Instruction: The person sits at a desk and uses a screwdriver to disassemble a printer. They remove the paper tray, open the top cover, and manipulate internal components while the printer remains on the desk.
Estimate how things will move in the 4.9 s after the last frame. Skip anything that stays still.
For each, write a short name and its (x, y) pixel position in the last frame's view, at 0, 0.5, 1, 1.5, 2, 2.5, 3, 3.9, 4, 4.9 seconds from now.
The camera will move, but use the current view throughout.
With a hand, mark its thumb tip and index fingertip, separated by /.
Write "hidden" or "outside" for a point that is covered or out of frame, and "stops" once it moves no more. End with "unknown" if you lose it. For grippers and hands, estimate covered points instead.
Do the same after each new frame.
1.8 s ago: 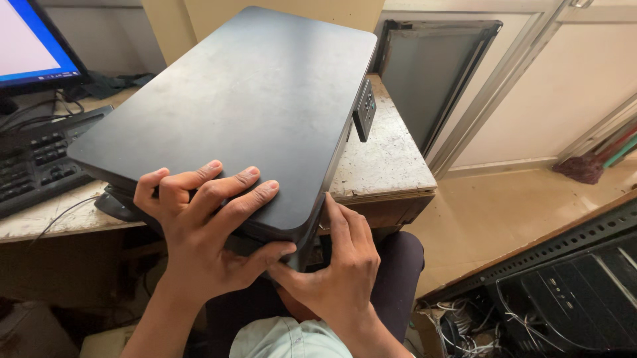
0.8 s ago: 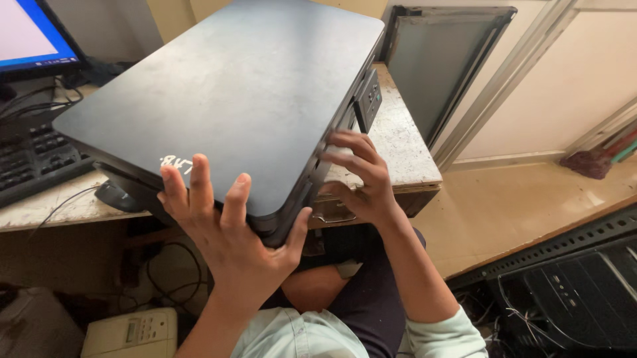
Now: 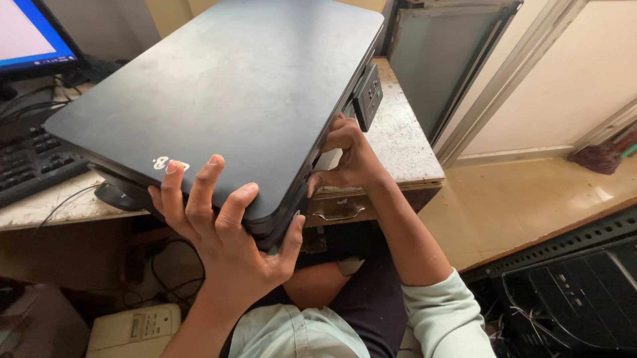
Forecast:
black HP printer: (229, 111) (235, 114) (234, 115) (235, 124) (231, 127) (253, 136) (245, 137) (240, 137) (238, 135) (233, 137)
left hand: (295, 217)/(252, 193) (296, 224)/(251, 189) (287, 220)/(248, 192) (267, 222)/(187, 211) (247, 232)/(182, 215) (218, 268)/(175, 232) (209, 254)/(183, 240) (200, 266)/(189, 248) (197, 259)/(185, 248) (189, 224)/(167, 253)
right hand: (309, 196)/(305, 161) (309, 196)/(308, 162) (306, 189)/(319, 156) (274, 217)/(281, 184) (267, 226)/(273, 188) (269, 214)/(278, 183) (267, 211)/(280, 180) (271, 206)/(284, 181) (272, 205)/(288, 180) (254, 216)/(285, 189)

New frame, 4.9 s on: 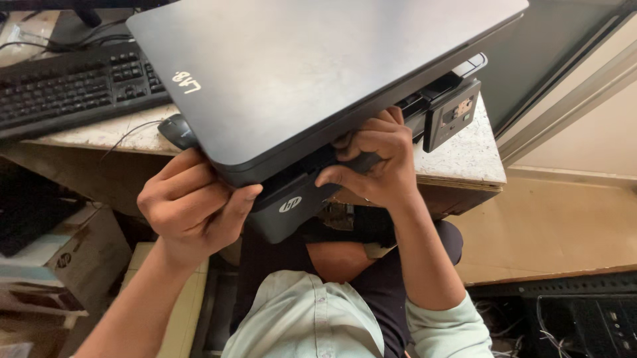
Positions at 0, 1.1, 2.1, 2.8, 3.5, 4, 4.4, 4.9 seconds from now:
black HP printer: (314, 99) (315, 107) (317, 101) (315, 102) (317, 101) (322, 107) (323, 109) (316, 103)
left hand: (262, 178)/(233, 202) (244, 186)/(234, 206) (246, 193)/(231, 189) (236, 201)/(218, 183) (245, 199)/(220, 178) (241, 199)/(206, 189) (241, 204)/(210, 188) (259, 204)/(228, 188)
right hand: (316, 185)/(351, 164) (352, 12)/(342, 9) (271, 231)/(320, 185) (315, 174)/(307, 196) (323, 171)/(313, 194) (321, 180)/(309, 195) (320, 181)/(311, 194) (316, 181)/(341, 158)

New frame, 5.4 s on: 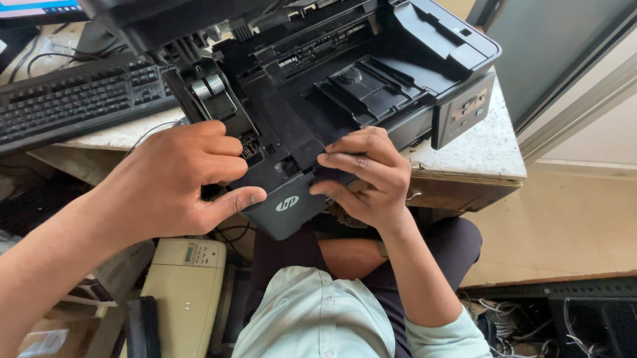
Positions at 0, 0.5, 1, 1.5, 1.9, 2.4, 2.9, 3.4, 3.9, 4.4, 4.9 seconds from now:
black HP printer: (304, 99) (302, 103) (303, 111) (293, 98) (296, 94) (291, 90) (298, 103) (298, 98) (296, 92) (288, 87) (288, 87)
long green-handled screwdriver: hidden hidden hidden (392, 243) (390, 245) (392, 247) (393, 241) (401, 224) (438, 216) (481, 105) (513, 155)
wooden drawer with metal handle: (416, 193) (391, 191) (406, 205) (400, 232) stops
left hand: (258, 202)/(227, 187) (256, 192)/(202, 192) (247, 184)/(207, 189) (249, 174)/(208, 186) (255, 177)/(215, 187) (250, 179)/(211, 191) (248, 171)/(207, 187) (253, 173)/(211, 195) (254, 178)/(232, 187) (257, 186)/(240, 188) (254, 181)/(232, 196)
right hand: (309, 192)/(324, 158) (368, 196)/(378, 192) (384, 269)/(388, 256) (417, 248)/(391, 245) (422, 256)/(402, 254) (426, 259)/(428, 259) (427, 253)/(419, 244) (424, 229)/(426, 225) (455, 208)/(434, 217) (475, 123)/(471, 129) (505, 101)/(481, 75)

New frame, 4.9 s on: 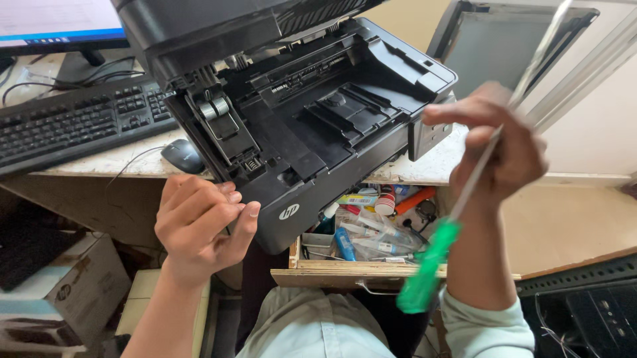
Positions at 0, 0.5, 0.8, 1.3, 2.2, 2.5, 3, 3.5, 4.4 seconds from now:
black HP printer: (289, 114) (291, 111) (290, 113) (289, 117) (292, 126) (289, 125) (290, 122) (290, 122) (293, 126)
long green-handled screwdriver: (483, 164) (475, 69) (386, 65) (369, 92) (323, 86) (320, 88) (372, 95) (455, 109) (357, 294)
left hand: (256, 201)/(236, 217) (264, 201)/(234, 210) (264, 214)/(221, 216) (264, 212)/(220, 214) (265, 215)/(229, 219) (263, 212)/(231, 222) (263, 206)/(225, 220) (262, 205)/(225, 223) (266, 211)/(221, 223)
right hand: (472, 122)/(451, 101) (413, 98)/(395, 111) (356, 96)/(349, 115) (325, 147)/(325, 143) (314, 132)/(315, 135) (312, 130)/(313, 134) (338, 136)/(332, 136) (354, 157)/(358, 153) (324, 231)/(343, 246)

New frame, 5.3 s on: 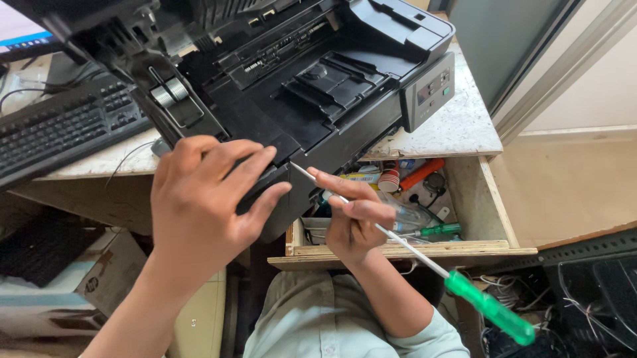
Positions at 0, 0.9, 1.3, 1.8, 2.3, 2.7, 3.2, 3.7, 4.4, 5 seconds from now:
black HP printer: (267, 97) (262, 98) (263, 99) (265, 98) (264, 94) (265, 95) (267, 95) (269, 95) (304, 86) (292, 94)
long green-handled screwdriver: (408, 249) (301, 279) (284, 282) (267, 287) (331, 276) (281, 279) (283, 280) (458, 186) (520, 78) (410, 22)
left hand: (282, 185)/(267, 154) (279, 177)/(285, 154) (277, 175)/(286, 152) (274, 179)/(285, 155) (275, 178)/(287, 154) (274, 178)/(286, 153) (269, 181)/(287, 153) (260, 177)/(251, 136) (146, 88)/(186, 102) (140, 104)/(182, 89)
right hand: (334, 195)/(352, 202) (287, 208)/(296, 223) (281, 209)/(287, 221) (279, 215)/(279, 219) (304, 208)/(308, 222) (279, 220)/(285, 226) (276, 221)/(282, 223) (347, 166)/(362, 157) (465, 143)/(462, 141) (347, 122)/(374, 133)

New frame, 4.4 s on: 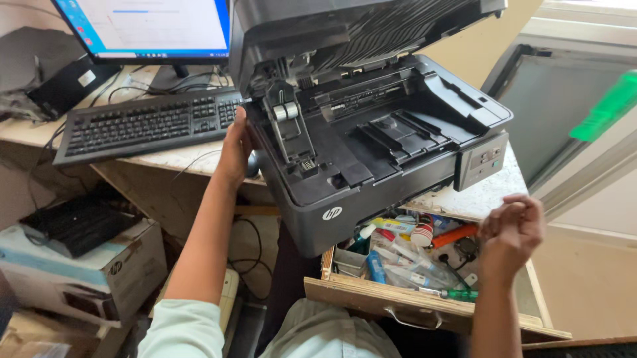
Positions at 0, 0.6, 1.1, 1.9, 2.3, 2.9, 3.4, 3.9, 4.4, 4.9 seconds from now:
black HP printer: (363, 129) (359, 134) (363, 136) (366, 137) (366, 142) (362, 136) (362, 141) (364, 143) (359, 144) (358, 143)
long green-handled screwdriver: (567, 159) (476, 96) (519, 95) (528, 98) (528, 102) (516, 119) (515, 132) (498, 127) (476, 57) (473, 51)
left hand: (237, 106)/(261, 123) (234, 117)/(265, 112) (244, 129)/(275, 121) (264, 114)/(285, 107) (263, 114)/(285, 109) (257, 113)/(276, 109) (257, 121)/(280, 115) (253, 146)/(264, 131) (259, 130)/(269, 118) (258, 123)/(275, 111)
right hand: (507, 207)/(505, 204) (405, 165)/(427, 180) (445, 149)/(463, 164) (447, 149)/(464, 166) (447, 151)/(465, 165) (442, 150)/(464, 158) (448, 150)/(463, 157) (450, 152)/(467, 156) (440, 116)/(455, 115) (435, 115)/(446, 113)

